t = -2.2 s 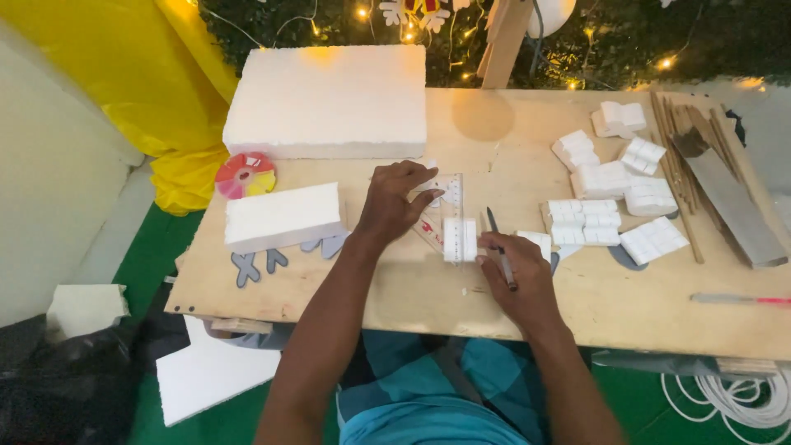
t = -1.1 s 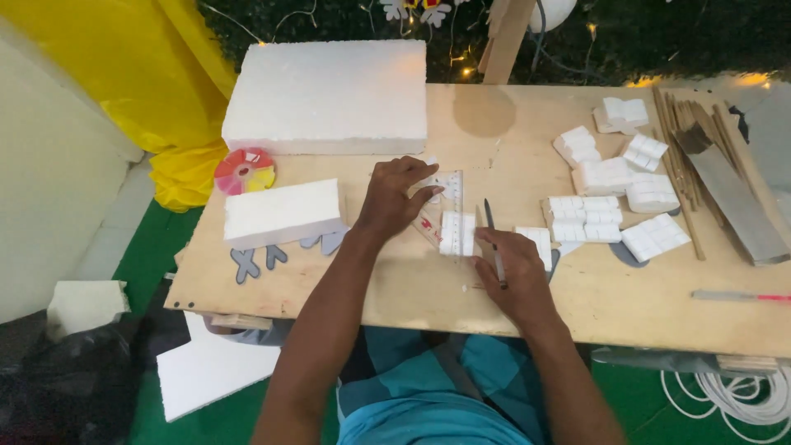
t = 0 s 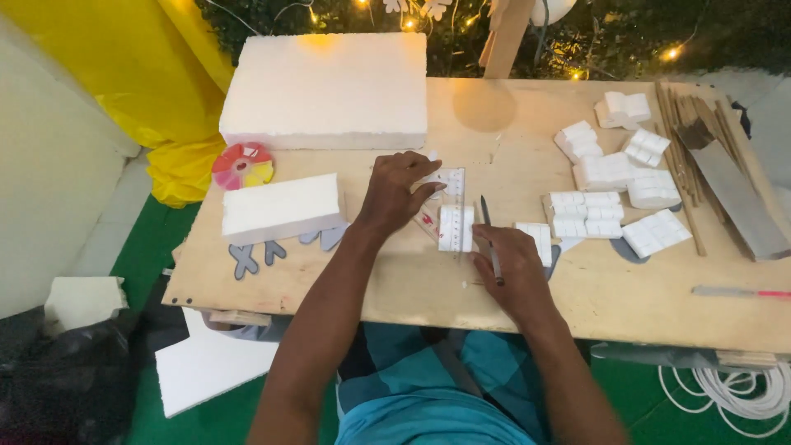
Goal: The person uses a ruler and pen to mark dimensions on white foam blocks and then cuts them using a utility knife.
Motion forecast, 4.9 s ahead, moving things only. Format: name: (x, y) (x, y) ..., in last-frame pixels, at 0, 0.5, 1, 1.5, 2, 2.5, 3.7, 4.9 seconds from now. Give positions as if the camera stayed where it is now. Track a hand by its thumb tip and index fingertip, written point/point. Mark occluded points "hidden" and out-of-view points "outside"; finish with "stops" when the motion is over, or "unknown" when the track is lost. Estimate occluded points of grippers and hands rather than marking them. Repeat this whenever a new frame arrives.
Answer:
left hand: (440, 185)/(441, 166) (441, 181)/(443, 161) (439, 171)/(441, 149) (443, 174)/(444, 153) stops

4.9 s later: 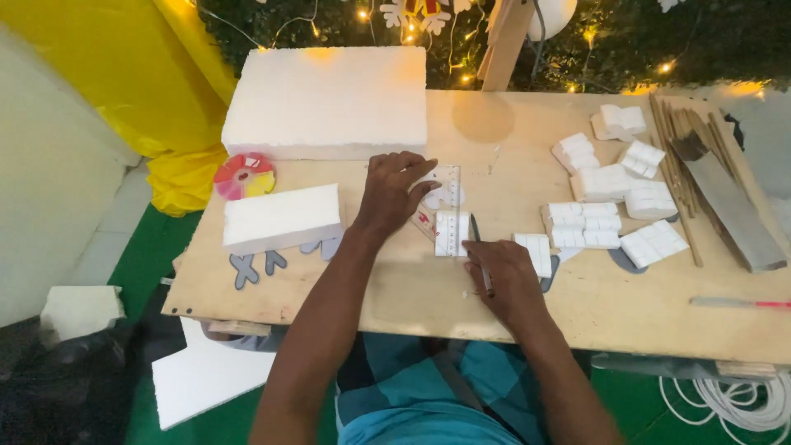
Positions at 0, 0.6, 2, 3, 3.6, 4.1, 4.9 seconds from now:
gray pen: (481, 253) (481, 254) (480, 256) (482, 254) (483, 254) (484, 252) (500, 242)
left hand: (436, 185)/(437, 166) (436, 184)/(438, 165) (437, 185)/(442, 166) (437, 184)/(440, 166) (437, 184)/(440, 166) (436, 183)/(437, 164) (423, 176)/(423, 155)
right hand: (470, 264)/(464, 245) (469, 264)/(463, 246) (469, 265)/(463, 246) (470, 265)/(469, 246) (469, 265)/(469, 242) (470, 266)/(470, 242) (488, 251)/(482, 231)

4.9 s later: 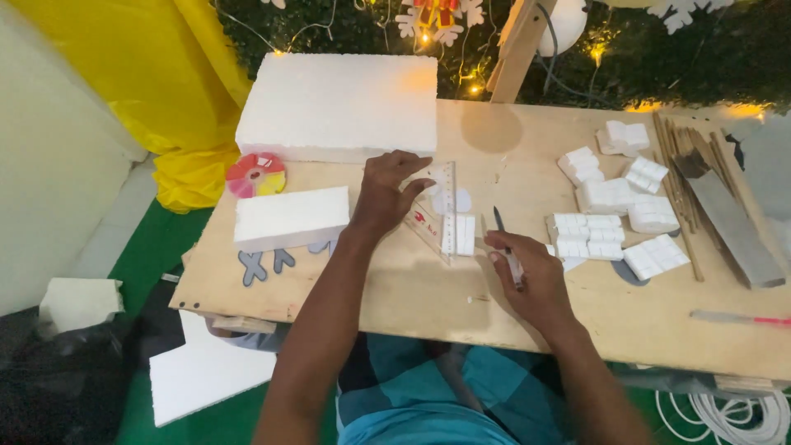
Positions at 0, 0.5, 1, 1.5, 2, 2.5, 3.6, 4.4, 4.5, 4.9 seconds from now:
clear triangular ruler: (435, 204) (445, 206) (445, 212) (445, 211) stops
gray pen: (507, 247) (510, 265) (499, 271) (489, 263) stops
left hand: (432, 180)/(433, 160) (442, 184)/(444, 165) (442, 191)/(447, 174) (442, 190)/(447, 173) (446, 187)/(450, 170) stops
right hand: (495, 255)/(489, 236) (501, 267)/(490, 246) (489, 272)/(477, 256) (483, 272)/(473, 248) (482, 273)/(474, 255) (480, 276)/(472, 260) (488, 275)/(474, 251) (479, 277)/(468, 257) (478, 279)/(469, 255) (480, 281)/(468, 263)

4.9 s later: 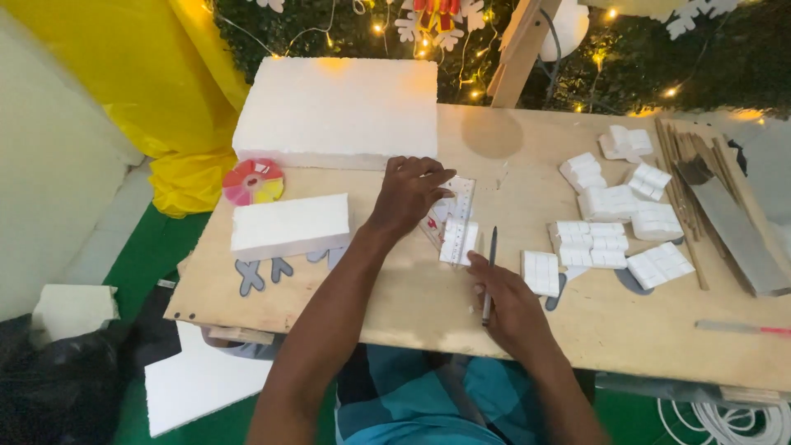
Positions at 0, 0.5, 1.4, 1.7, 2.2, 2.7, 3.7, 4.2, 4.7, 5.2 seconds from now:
clear triangular ruler: (451, 214) (451, 214) (450, 212) (449, 213) (449, 213) (449, 212) (427, 199) (430, 201) (431, 200) (436, 205)
gray pen: (491, 274) (493, 274) (487, 288) (483, 286) (482, 290) (489, 300) (503, 259) (486, 232) (494, 239) (510, 241)
left hand: (448, 192)/(455, 175) (448, 193)/(454, 175) (448, 192)/(452, 175) (448, 193)/(453, 175) (447, 191)/(453, 174) (447, 191)/(451, 174) (420, 175)/(418, 154) (424, 174)/(421, 155) (423, 177)/(421, 160) (428, 181)/(423, 165)
right hand: (480, 287)/(468, 269) (480, 285)/(468, 267) (478, 290)/(470, 268) (475, 289)/(466, 267) (471, 292)/(462, 270) (474, 299)/(466, 283) (483, 276)/(480, 252) (455, 261)/(468, 228) (464, 272)/(473, 237) (488, 247)/(489, 228)

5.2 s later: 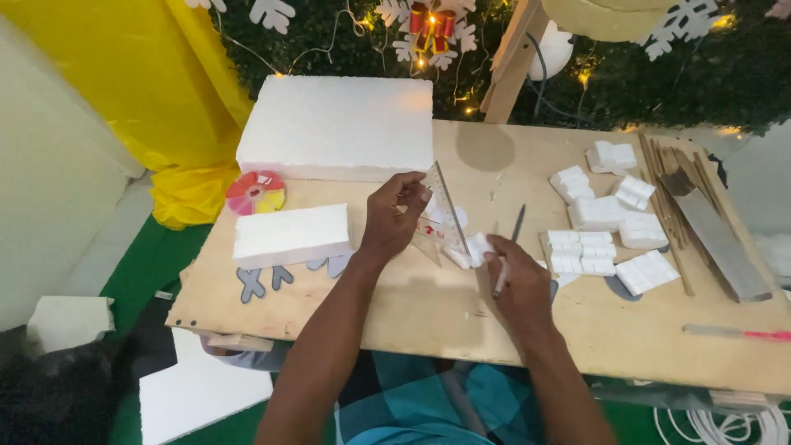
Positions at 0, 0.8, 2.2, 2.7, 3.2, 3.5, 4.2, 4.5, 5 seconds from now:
clear triangular ruler: (438, 215) (443, 222) stops
gray pen: (509, 250) (549, 252) (555, 276) (584, 279) (552, 292) (536, 285) (596, 279) (633, 243) (609, 151)
flat white foam block with grid marks: (539, 276) (539, 276) (531, 275) (539, 263) (509, 281) (509, 275) stops
left hand: (430, 192)/(425, 177) (436, 202)/(435, 185) stops
right hand: (488, 256)/(489, 237) (528, 252)/(524, 239) (518, 299)/(535, 264) (571, 274)/(561, 258) (523, 299)/(525, 279) (507, 300)/(511, 273) (562, 289)/(566, 268) (596, 251)/(606, 234) (575, 183)/(588, 159)

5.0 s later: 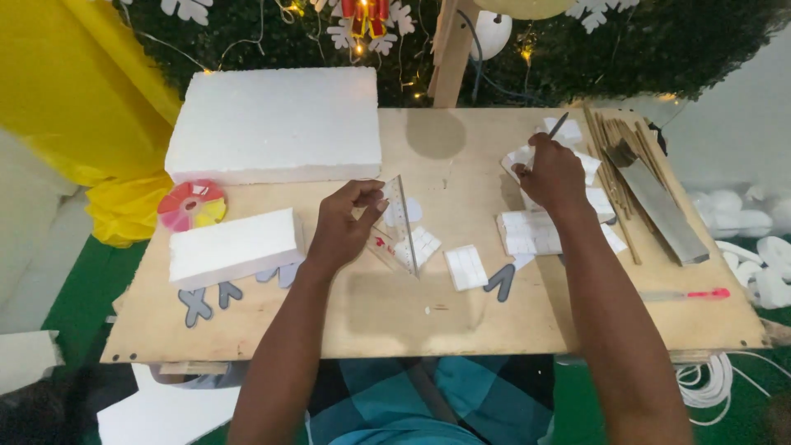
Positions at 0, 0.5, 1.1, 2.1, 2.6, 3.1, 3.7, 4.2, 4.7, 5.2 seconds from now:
clear triangular ruler: (394, 226) (393, 224) (389, 216) (364, 202) (368, 203) (370, 202) (375, 207) (393, 222) (398, 252) (402, 256)
gray pen: (551, 133) (543, 130) (524, 196) (450, 214) (455, 232) (502, 253) (549, 205) (442, 244) (470, 267) (469, 273)
flat white foam block with grid marks: (466, 267) (466, 267) (466, 267) hidden hidden (480, 270) (517, 233) (523, 239) stops
thick grooved white foam block: (519, 164) (517, 156) (485, 210) (430, 235) (418, 249) (419, 250) (419, 250) (417, 250) (439, 275) (435, 275)
left hand: (385, 205)/(384, 188) (384, 205)/(382, 185) (379, 196)/(378, 178) (355, 181)/(351, 165) (358, 182)/(356, 169) (359, 184)/(358, 169) (362, 187)/(360, 173) (376, 200)/(370, 182) (387, 231)/(389, 211) (392, 238)/(394, 218)
right hand: (522, 168)/(532, 143) (521, 166)/(528, 143) (484, 229)/(499, 192) (431, 250)/(436, 223) (428, 267)/(437, 233) (480, 288)/(485, 254) (503, 246)/(524, 203) (416, 277)/(432, 234) (435, 302)/(456, 257) (440, 299)/(451, 260)

